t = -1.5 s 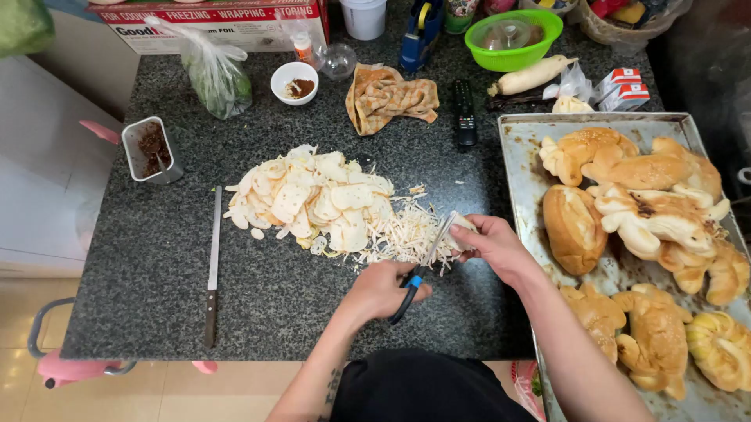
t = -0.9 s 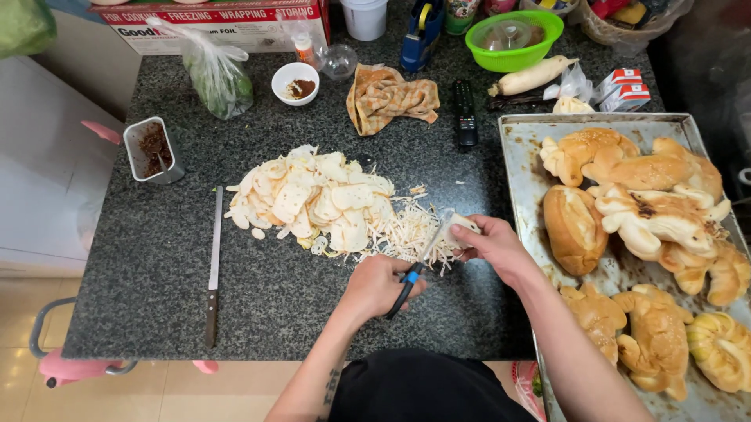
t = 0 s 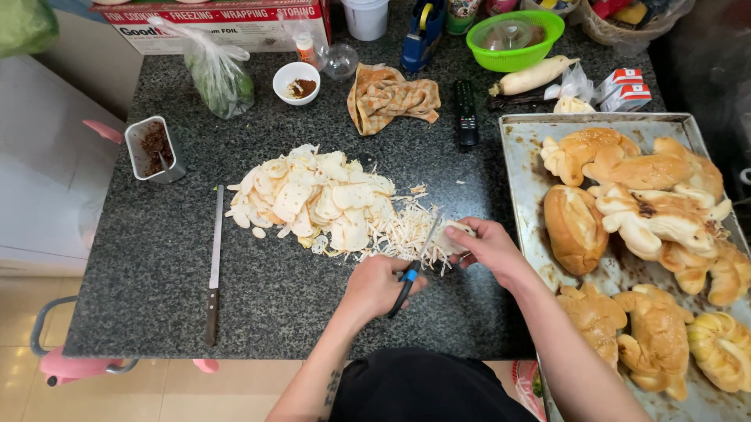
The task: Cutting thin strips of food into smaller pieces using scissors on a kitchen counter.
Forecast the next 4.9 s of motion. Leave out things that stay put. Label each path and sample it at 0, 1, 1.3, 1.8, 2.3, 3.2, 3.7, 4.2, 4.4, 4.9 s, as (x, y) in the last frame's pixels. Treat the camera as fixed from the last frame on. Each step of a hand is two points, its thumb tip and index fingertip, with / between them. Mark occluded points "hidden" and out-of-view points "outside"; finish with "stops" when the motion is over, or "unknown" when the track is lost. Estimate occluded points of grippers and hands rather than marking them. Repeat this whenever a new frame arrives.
left hand: (428, 284)/(416, 290) (428, 292)/(418, 273) (423, 291)/(416, 290) (424, 289)/(414, 280) (425, 292)/(417, 282) (426, 291)/(414, 294) (429, 292)/(420, 275) (425, 290)/(418, 282) (426, 291)/(419, 290) (424, 291)/(415, 293)

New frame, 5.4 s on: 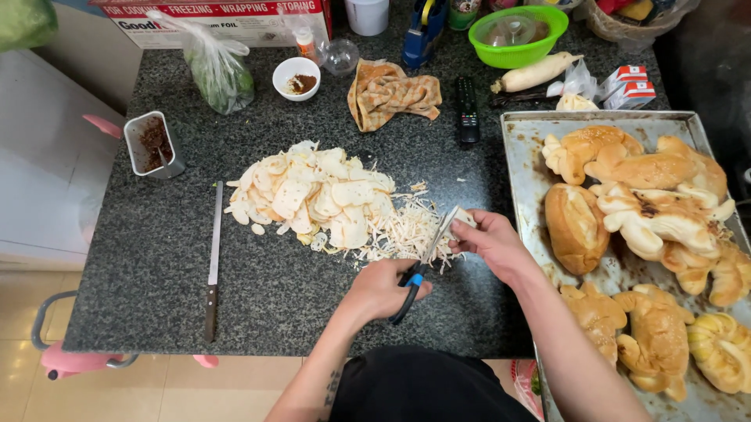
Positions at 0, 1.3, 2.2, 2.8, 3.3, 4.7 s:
left hand: (431, 291)/(424, 272) (423, 283)/(415, 278) (428, 288)/(419, 289) (427, 286)/(420, 289) (428, 289)/(417, 277) (426, 288)/(420, 289)

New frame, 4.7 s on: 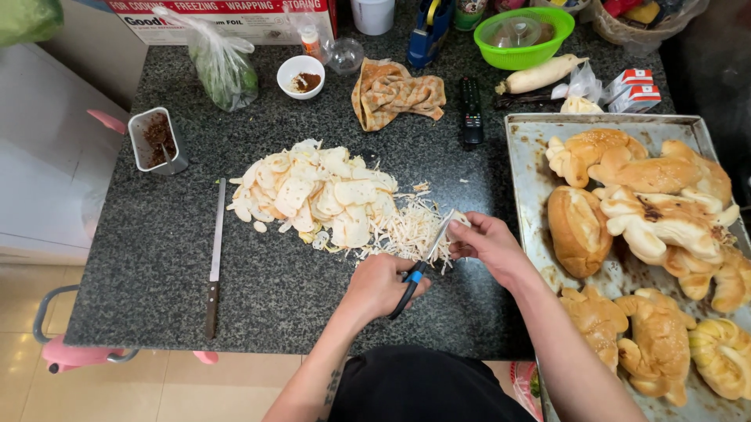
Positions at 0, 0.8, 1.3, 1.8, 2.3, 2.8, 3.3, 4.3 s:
left hand: (428, 288)/(422, 289) (428, 289)/(420, 281) (428, 288)/(419, 292) (426, 287)/(419, 284) (423, 277)/(414, 274) (426, 287)/(418, 283) stops

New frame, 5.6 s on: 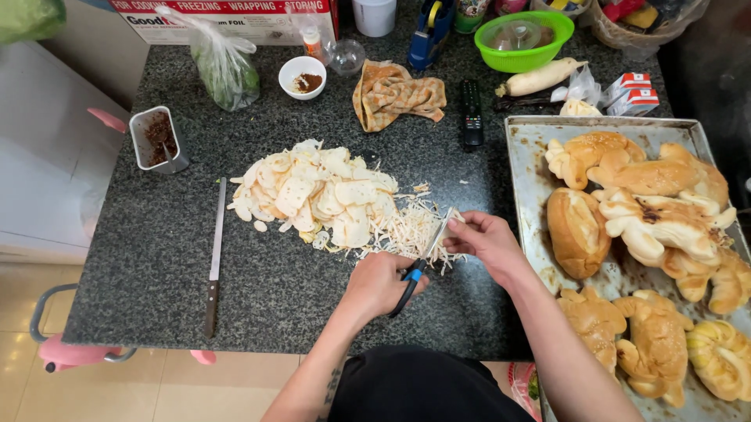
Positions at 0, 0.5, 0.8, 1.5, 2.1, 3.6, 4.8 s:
left hand: (424, 284)/(418, 287) (426, 283)/(417, 267) (427, 285)/(421, 278) stops

